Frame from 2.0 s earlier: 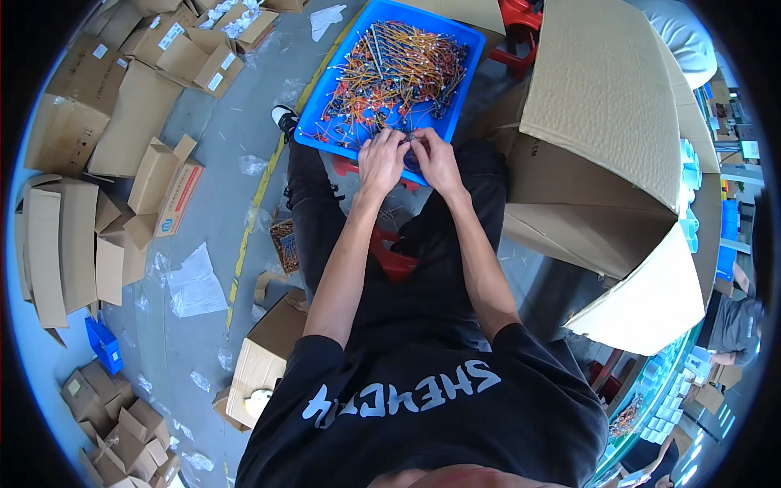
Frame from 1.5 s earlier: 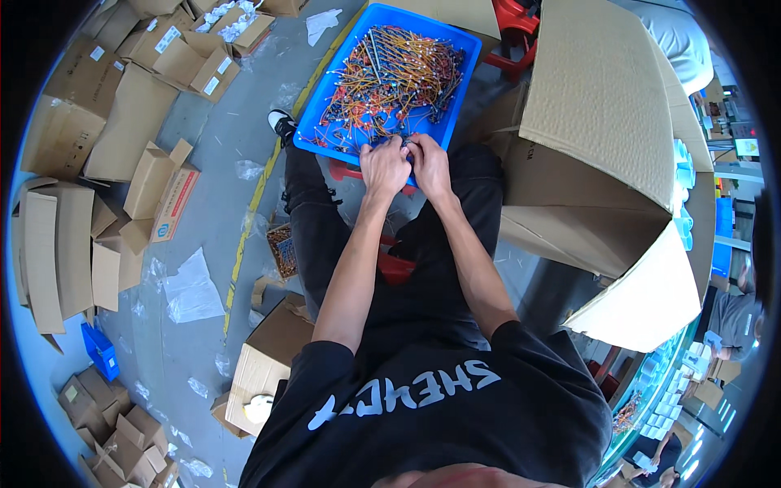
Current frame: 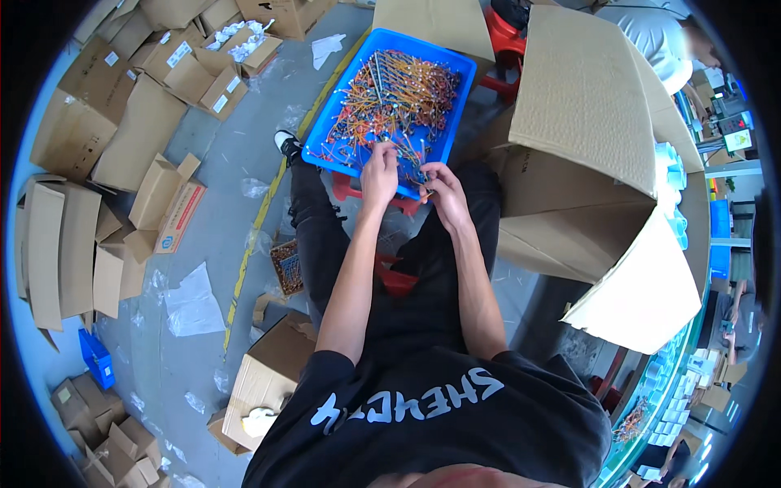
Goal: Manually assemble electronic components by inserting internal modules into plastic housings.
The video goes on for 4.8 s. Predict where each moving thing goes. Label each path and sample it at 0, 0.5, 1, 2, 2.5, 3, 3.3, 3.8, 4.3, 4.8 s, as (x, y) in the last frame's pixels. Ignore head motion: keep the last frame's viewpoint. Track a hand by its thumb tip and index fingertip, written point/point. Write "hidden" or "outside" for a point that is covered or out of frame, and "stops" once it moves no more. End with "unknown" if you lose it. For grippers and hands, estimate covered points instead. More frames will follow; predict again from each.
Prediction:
small black module with orange wires: (417, 172) (388, 141) (395, 154) (400, 157) (400, 162) (402, 163) (402, 161) (389, 158) (392, 152) (403, 164)
left hand: (395, 152)/(393, 151) (393, 146)/(387, 143) (399, 154)/(390, 152) (400, 155)/(397, 149) (397, 157)/(394, 146) (397, 146)/(392, 139) (405, 162)/(403, 156) (391, 157)/(388, 153) (396, 158)/(387, 156) (399, 168)/(386, 159)
right hand: (424, 181)/(422, 167) (398, 158)/(403, 154) (397, 163)/(400, 163) (403, 158)/(405, 157) (400, 164)/(408, 150) (402, 164)/(413, 146) (404, 163)/(415, 141) (395, 162)/(396, 164) (428, 218)/(438, 203) (689, 243)/(692, 232)

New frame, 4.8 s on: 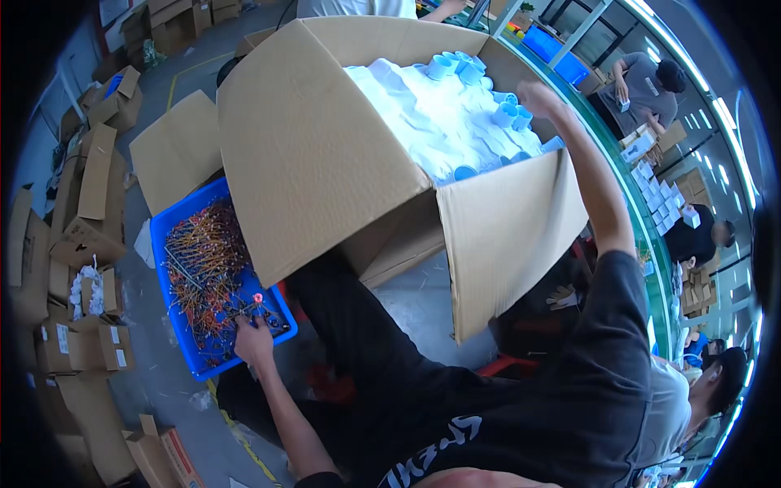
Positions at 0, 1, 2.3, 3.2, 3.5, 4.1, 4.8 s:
light blue plastic cup housing: hidden (460, 128) (240, 285) (223, 289) (205, 249) (211, 234) (209, 250)
small black module with orange wires: (254, 315) hidden (245, 319) (197, 348) (209, 319) (238, 321) (248, 320)
left hand: (254, 322)/(242, 323) (236, 363)/(226, 368) (236, 313)/(230, 312) (192, 346)/(194, 336) (191, 310)/(194, 309) (235, 320)/(228, 313) (265, 324)/(255, 316)
right hand: (517, 108)/(511, 96) (458, 110)/(467, 116) (256, 288)/(207, 280) (238, 321)/(215, 303) (198, 276)/(191, 246) (192, 258)/(195, 223) (217, 277)/(196, 242)

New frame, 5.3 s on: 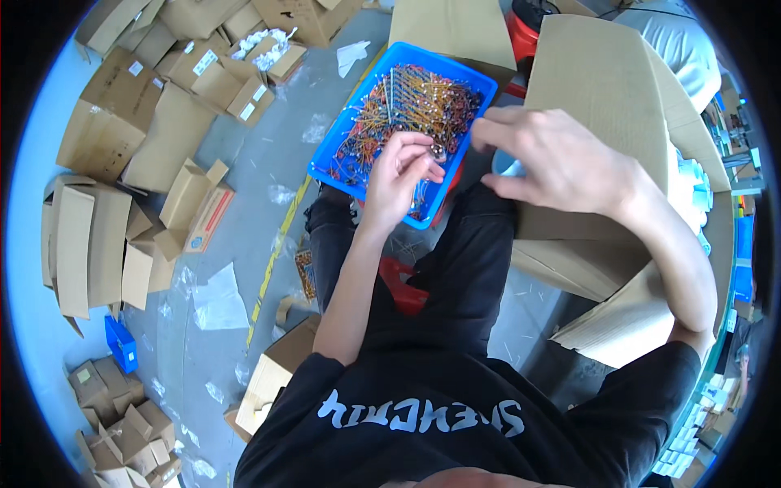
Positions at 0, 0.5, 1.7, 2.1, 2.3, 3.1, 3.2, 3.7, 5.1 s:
light blue plastic cup housing: (509, 163) (507, 158) (348, 234) (330, 212) (322, 209) (322, 209) (321, 208) (336, 214) (337, 234)
small black module with orange wires: (433, 156) (466, 143) (438, 307) (369, 256) (355, 237) (361, 223) (359, 225) (367, 231) (361, 250)
left hand: (428, 159)/(430, 146) (428, 198)/(428, 185) (358, 271)/(318, 223) (294, 218)/(296, 203) (285, 218)/(287, 203) (289, 221)/(289, 201) (287, 222)/(287, 199) (314, 242)/(338, 171) (281, 232)/(325, 177)
right hand: (494, 168)/(490, 138) (476, 175)/(469, 134) (430, 304)/(440, 280) (379, 261)/(380, 250) (361, 245)/(362, 235) (369, 233)/(372, 226) (366, 236)/(369, 230) (360, 235)/(375, 224) (361, 264)/(373, 249)

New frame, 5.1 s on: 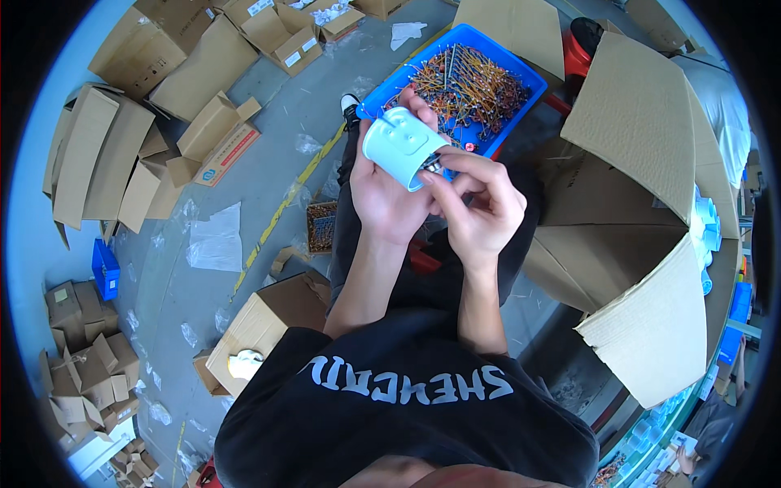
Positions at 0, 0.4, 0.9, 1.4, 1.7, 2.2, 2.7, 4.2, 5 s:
light blue plastic cup housing: (404, 148) (407, 144) (396, 140) (403, 138) (400, 140) (399, 141) (383, 141) (390, 155) (413, 140)
small black module with orange wires: (431, 162) (431, 158) (411, 151) (417, 144) (410, 146) (412, 148) (401, 147) (390, 156) (412, 153)
left hand: (348, 130)/(408, 92) (376, 127)/(401, 102) (379, 128)/(401, 111) (384, 123)/(413, 108) (388, 124)/(416, 114) (378, 123)/(408, 117) (360, 119)/(407, 109) (357, 114)/(414, 109) (427, 153)/(404, 128)
right hand: (425, 178)/(446, 163) (425, 168)/(443, 153) (410, 166)/(426, 151) (413, 155)/(432, 149) (403, 157)/(426, 151) (400, 157)/(422, 154) (395, 158)/(412, 152) (393, 163)/(407, 127) (416, 157)/(429, 124)

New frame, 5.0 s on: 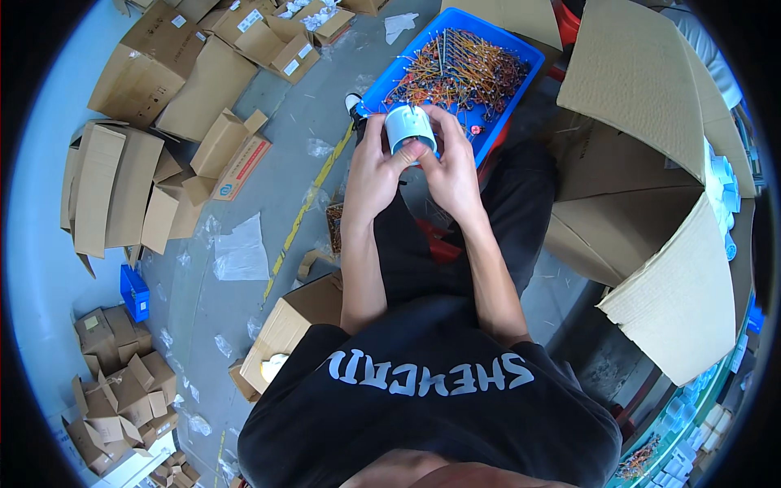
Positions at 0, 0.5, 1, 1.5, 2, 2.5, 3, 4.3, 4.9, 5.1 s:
light blue plastic cup housing: (410, 131) (405, 148) (415, 173) (466, 173) (699, 402) (708, 371) hidden hidden hidden hidden
light blue plastic cup housing: hidden hidden hidden hidden hidden hidden hidden (743, 168) (447, 187) (503, 165)
left hand: (425, 141)/(400, 120) (409, 164)/(401, 131) (396, 152)/(406, 150) (444, 165)/(454, 153) (574, 253)/(604, 213) (421, 180)/(424, 165) (422, 165)/(420, 176) (393, 143)/(394, 147) (422, 146)/(425, 146) (419, 150)/(423, 149)
right hand: (416, 147)/(424, 112) (414, 163)/(418, 120) (428, 189)/(416, 154) (462, 189)/(480, 150) (689, 403)/(700, 415) (712, 367)/(704, 379) (732, 371)/(727, 376) unknown

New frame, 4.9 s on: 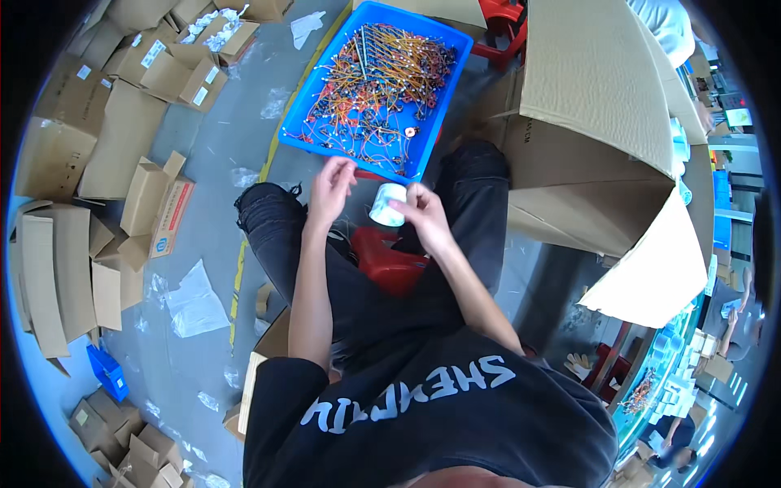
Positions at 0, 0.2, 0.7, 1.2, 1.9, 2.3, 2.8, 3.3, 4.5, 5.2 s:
light blue plastic cup housing: (389, 205) (443, 166) (494, 182) (487, 185) (490, 171) (480, 181) (423, 243) (406, 255) (393, 220) (370, 224)
small black module with orange wires: hidden hidden hidden hidden (373, 82) (377, 130) (417, 217) (397, 229) (502, 226) (415, 256)
left hand: (352, 164)/(354, 162) (350, 169)/(353, 166) (432, 79)/(431, 76) (435, 61)/(434, 56) (351, 58)/(361, 54) (337, 100)/(353, 92) (409, 176)/(412, 167) (371, 174)/(388, 195) (408, 256)/(377, 192) (381, 250)/(342, 219)
right hand: (397, 204)/(416, 207) (462, 163)/(456, 166) (513, 167)/(496, 159) (505, 162)/(489, 164) (505, 154)/(491, 154) (491, 161)/(475, 157) (421, 226)/(401, 207) (391, 239)/(383, 225) (518, 234)/(505, 239) (428, 269)/(439, 274)

